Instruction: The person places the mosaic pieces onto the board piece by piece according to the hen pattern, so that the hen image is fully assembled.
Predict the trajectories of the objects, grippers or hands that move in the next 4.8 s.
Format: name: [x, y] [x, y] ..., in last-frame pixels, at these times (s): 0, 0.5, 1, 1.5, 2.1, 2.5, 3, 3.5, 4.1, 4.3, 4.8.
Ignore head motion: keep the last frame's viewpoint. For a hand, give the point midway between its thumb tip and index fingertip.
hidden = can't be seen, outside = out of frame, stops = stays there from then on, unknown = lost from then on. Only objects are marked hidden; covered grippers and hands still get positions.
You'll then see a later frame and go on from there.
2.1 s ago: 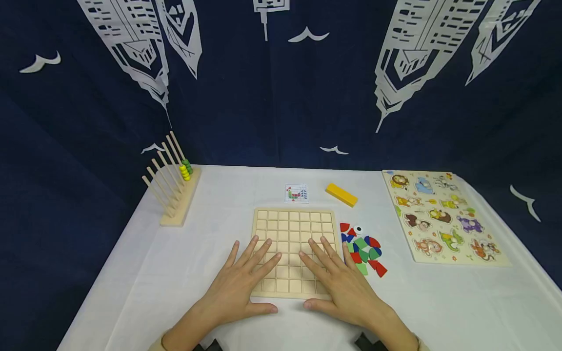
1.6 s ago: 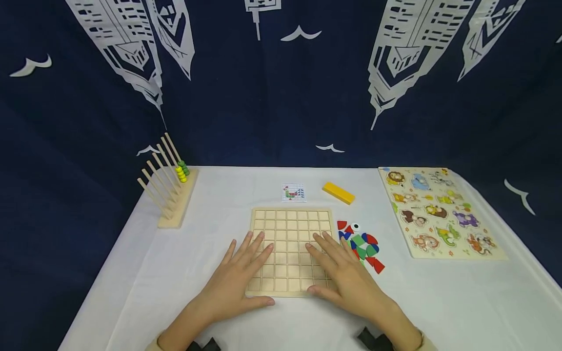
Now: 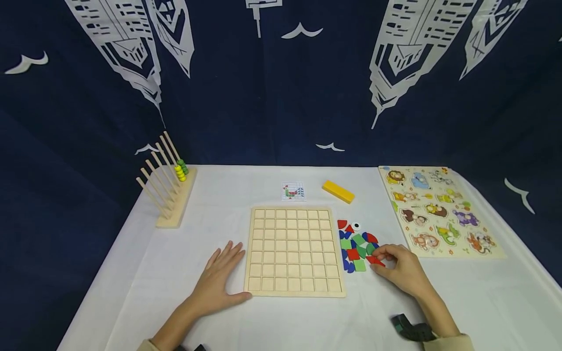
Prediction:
red triangle mosaic piece: [373, 260] [374, 255] [316, 229] [265, 229] [257, 234] stops
white eye mosaic piece: [357, 225] [357, 225] [357, 225] [357, 225] [357, 225] [357, 225] [357, 225] [357, 225] [356, 227] [358, 227] [343, 221]
right hand: [379, 262] [379, 258] [325, 232] [274, 231] [265, 236] [267, 236] [311, 228] [360, 224] [361, 227] [362, 227] [348, 222]

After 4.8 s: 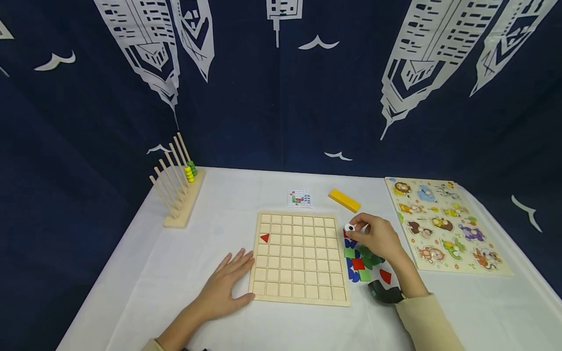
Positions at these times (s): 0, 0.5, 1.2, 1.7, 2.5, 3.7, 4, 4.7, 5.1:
white eye mosaic piece: [350, 228] [292, 229] [274, 238] stops
right hand: [354, 230] [297, 232] [280, 240] [281, 239] [356, 227] [369, 232] [362, 232] [352, 230] [352, 228]

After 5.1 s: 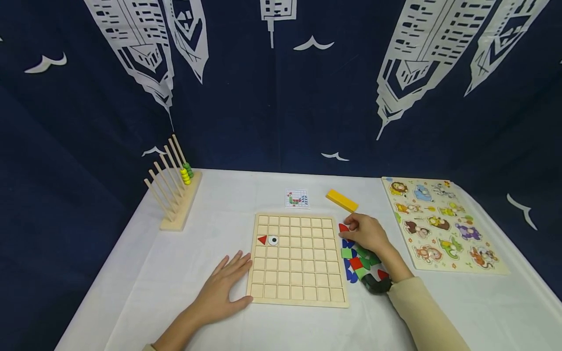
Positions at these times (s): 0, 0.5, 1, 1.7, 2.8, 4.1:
red quarter-circle mosaic piece: [343, 228] [344, 227] [344, 226] [279, 224] [273, 230] [273, 230]
right hand: [349, 228] [350, 228] [352, 226] [289, 226] [299, 234] [376, 256]

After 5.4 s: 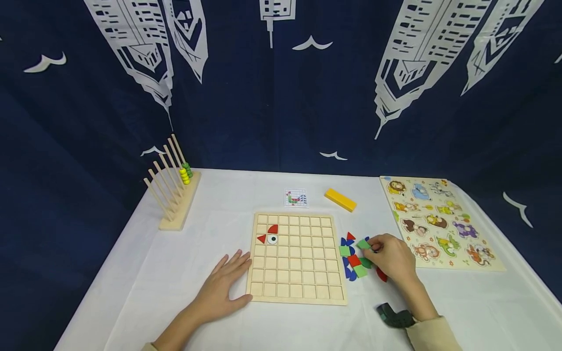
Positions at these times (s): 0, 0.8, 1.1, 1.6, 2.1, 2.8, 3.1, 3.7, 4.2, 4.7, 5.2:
green square mosaic piece: [363, 245] [276, 248] [271, 250] stops
right hand: [373, 249] [287, 250] [281, 251] [280, 251] [282, 252] [284, 254] [293, 254] [364, 257] [367, 274] [367, 275] [363, 269]

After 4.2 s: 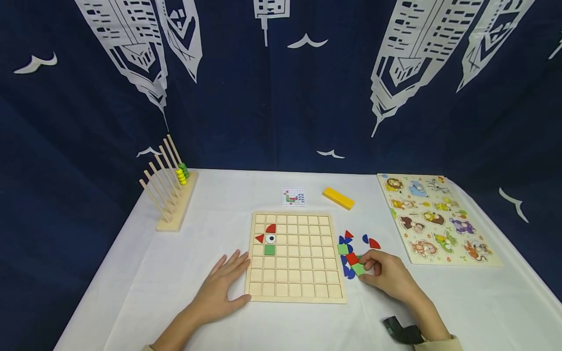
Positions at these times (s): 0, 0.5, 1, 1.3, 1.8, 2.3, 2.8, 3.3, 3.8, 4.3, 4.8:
green square mosaic piece: [358, 269] [357, 270] [352, 263] [307, 261] [271, 262] stops
right hand: [366, 272] [366, 273] [361, 268] [318, 265] [280, 265] [279, 264] [319, 262] [368, 262] [369, 264] [375, 265] [375, 266]

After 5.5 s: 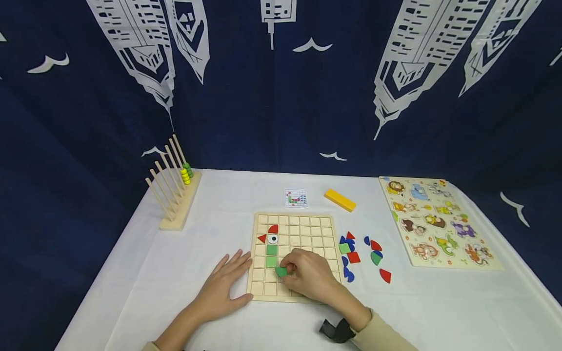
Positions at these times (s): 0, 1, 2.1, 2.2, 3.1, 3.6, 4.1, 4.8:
green square mosaic piece: [344, 248] [344, 248] [344, 248] [344, 249] [309, 263] [285, 274] stops
right hand: [290, 275] [280, 276] [352, 249] [353, 250] [318, 265] [293, 276] [297, 276] [382, 261]

